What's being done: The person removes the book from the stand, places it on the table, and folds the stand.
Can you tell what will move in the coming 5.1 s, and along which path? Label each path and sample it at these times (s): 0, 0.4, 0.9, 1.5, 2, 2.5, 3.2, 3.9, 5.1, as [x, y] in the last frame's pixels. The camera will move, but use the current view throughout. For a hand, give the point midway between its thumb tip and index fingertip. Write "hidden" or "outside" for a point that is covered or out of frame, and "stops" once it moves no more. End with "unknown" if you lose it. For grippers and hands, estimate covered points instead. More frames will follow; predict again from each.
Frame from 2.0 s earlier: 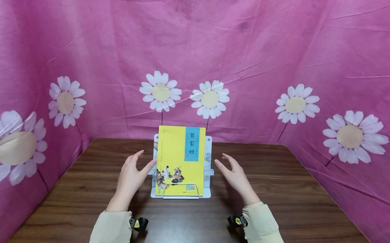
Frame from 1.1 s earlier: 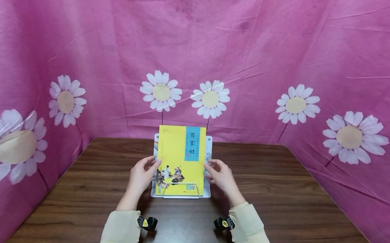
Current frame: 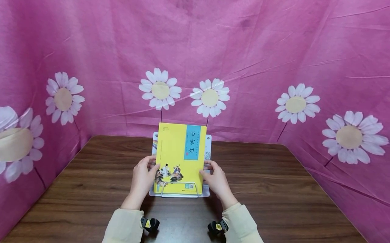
yellow book: [180, 159] [180, 157] [179, 151] [180, 144] [183, 146] [188, 147] [197, 150] [205, 155] [214, 162]
left hand: [160, 162] [159, 160] [156, 155] [154, 149] [159, 150] [165, 151] [175, 155] [184, 160] [194, 166]
right hand: [205, 167] [204, 167] [202, 164] [205, 158] [210, 155] [216, 153] [226, 152] [234, 155] [239, 159]

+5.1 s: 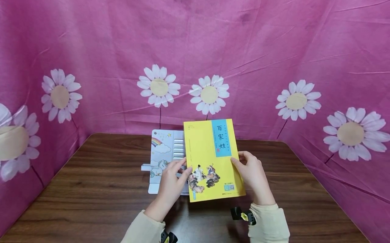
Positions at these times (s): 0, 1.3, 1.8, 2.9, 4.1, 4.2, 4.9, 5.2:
yellow book: [213, 160] [220, 166] [225, 169] [240, 184] [244, 191] [245, 192] [246, 200] [244, 203]
left hand: [193, 164] [202, 170] [207, 173] [222, 189] [227, 199] [228, 200] [230, 207] [230, 210]
right hand: [239, 157] [246, 162] [252, 164] [265, 182] [268, 190] [269, 191] [270, 200] [268, 205]

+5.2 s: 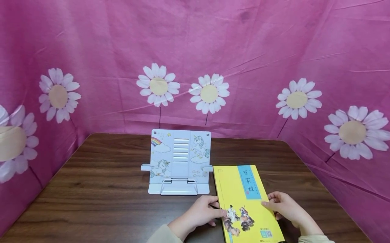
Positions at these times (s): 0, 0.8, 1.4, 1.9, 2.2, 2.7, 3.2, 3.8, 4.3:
left hand: [231, 211] [233, 213] [226, 205] [217, 183] [208, 174] [193, 164] [176, 156] [165, 154] [153, 151]
right hand: [269, 205] [271, 208] [280, 202] [273, 187] [264, 181] [246, 171] [229, 159] [216, 160] [213, 165]

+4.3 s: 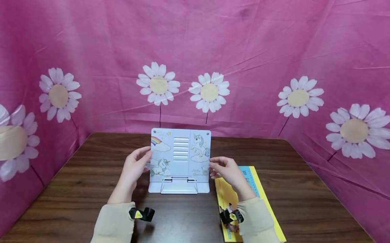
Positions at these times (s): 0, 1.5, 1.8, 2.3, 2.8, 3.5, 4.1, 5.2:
white folding book stand with unicorn print: [180, 161] [179, 163] [179, 165] [178, 169] stops
left hand: [153, 150] [153, 155] [152, 155] [151, 156] [149, 146] [148, 143] [147, 147] [156, 157]
right hand: [213, 164] [208, 170] [208, 168] [209, 167] [213, 174] [204, 186] [202, 181] [203, 174]

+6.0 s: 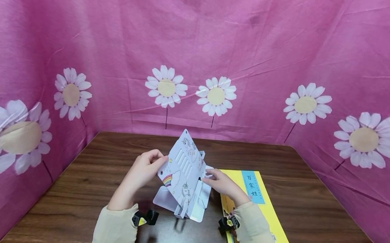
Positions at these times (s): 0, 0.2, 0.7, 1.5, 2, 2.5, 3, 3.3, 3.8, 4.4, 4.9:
white folding book stand with unicorn print: [184, 176] [184, 176] [184, 177] [185, 176] [185, 176] [184, 177] [186, 176] [190, 176] [195, 179] [199, 180] [198, 180]
left hand: [168, 163] [169, 162] [170, 161] [171, 162] [171, 162] [172, 162] [178, 161] [185, 161] [199, 164] [200, 164] [186, 165]
right hand: [206, 178] [206, 178] [205, 178] [206, 177] [200, 179] [204, 183] [202, 182] [201, 173] [204, 159] [205, 157] [209, 158]

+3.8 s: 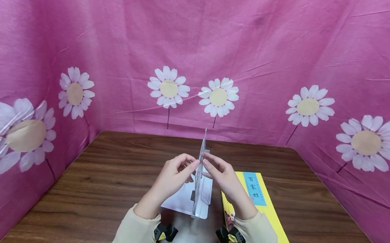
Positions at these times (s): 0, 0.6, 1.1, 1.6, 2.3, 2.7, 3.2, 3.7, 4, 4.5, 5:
white folding book stand with unicorn print: [197, 180] [201, 181] [201, 181] [201, 181] [202, 181] [202, 181] [202, 181] [196, 177] [191, 177] [185, 176] [181, 177]
left hand: [202, 164] [202, 165] [188, 166] [189, 174] [191, 189] [192, 187] [203, 165] [197, 156] [189, 156] [178, 158] [163, 167]
right hand: [206, 160] [208, 158] [211, 159] [214, 160] [216, 159] [216, 159] [213, 158] [207, 163] [206, 171] [207, 193] [208, 198]

